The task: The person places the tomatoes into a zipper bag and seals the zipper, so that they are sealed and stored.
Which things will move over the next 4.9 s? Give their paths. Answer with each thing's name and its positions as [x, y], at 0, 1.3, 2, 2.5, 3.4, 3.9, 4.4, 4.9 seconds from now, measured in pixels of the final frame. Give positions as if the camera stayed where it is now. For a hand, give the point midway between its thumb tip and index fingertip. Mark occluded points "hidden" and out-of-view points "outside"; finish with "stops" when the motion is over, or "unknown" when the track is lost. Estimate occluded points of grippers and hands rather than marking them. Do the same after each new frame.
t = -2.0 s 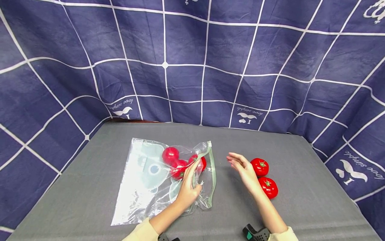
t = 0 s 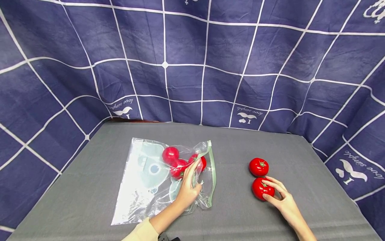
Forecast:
red tomato: [263, 189] [222, 166] [209, 166] [205, 167] [204, 165] [203, 169] stops
right hand: [263, 191] [221, 167] [206, 167] [200, 168] [203, 162] [207, 162] [207, 162] [231, 157]

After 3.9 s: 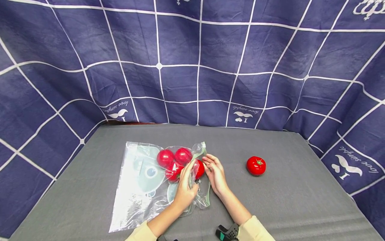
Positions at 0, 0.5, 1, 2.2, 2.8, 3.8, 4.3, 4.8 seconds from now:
red tomato: [256, 166] [256, 166] [256, 166] [256, 166] [252, 163] [221, 170] [212, 170] [206, 165]
right hand: [204, 162] [204, 162] [228, 157] [257, 167] [254, 163] [220, 173] [210, 173] [202, 168]

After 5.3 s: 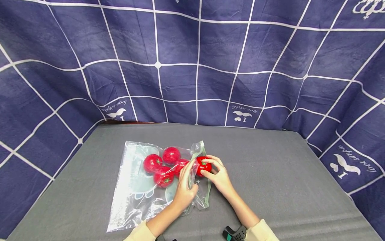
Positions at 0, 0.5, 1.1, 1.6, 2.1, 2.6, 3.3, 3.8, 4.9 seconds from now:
red tomato: [164, 177] [164, 177] [164, 177] [164, 177] [164, 177] [164, 177] [164, 177] [164, 177] [160, 185]
left hand: [194, 175] [193, 175] [193, 175] [193, 175] [193, 174] [193, 174] [192, 174] [193, 169] [196, 143]
right hand: [200, 168] [198, 168] [195, 169] [196, 166] [196, 165] [211, 166] [202, 197] [200, 192] [200, 197]

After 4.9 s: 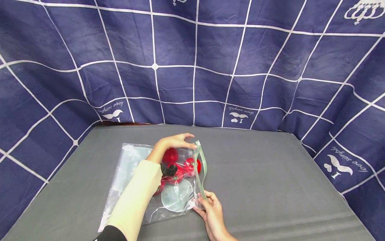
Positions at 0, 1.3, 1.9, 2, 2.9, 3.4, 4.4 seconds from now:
clear zipper bag with green seal: [155, 183] [160, 185] [160, 193] [161, 195] [172, 196] [182, 193] [200, 196]
red tomato: hidden hidden [149, 185] [149, 186] [147, 200] [160, 203] [188, 210]
red tomato: [158, 186] [154, 188] [172, 202] [172, 203] [189, 196] [201, 191] [220, 183]
red tomato: [170, 156] [169, 159] [161, 164] [161, 165] [157, 173] [164, 176] [178, 182]
red tomato: [174, 174] [172, 176] [171, 180] [171, 181] [175, 179] [183, 180] [207, 197]
red tomato: [192, 167] [192, 169] [190, 171] [190, 171] [188, 166] [193, 161] [204, 176]
left hand: [193, 144] [190, 153] [180, 152] [179, 152] [169, 148] [168, 147] [172, 147]
right hand: [197, 198] [196, 200] [204, 195] [206, 193] [215, 166] [218, 153] [224, 145]

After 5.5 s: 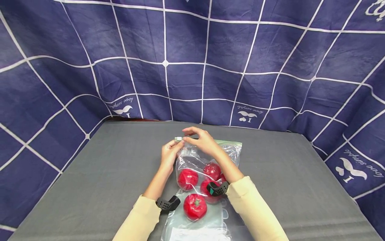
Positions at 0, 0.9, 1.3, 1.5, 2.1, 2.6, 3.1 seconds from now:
left hand: [182, 142] [182, 145] [180, 145] [179, 144] [174, 144] stops
right hand: [181, 136] [178, 141] [187, 142] [191, 142] [213, 143] [227, 143] [234, 145]

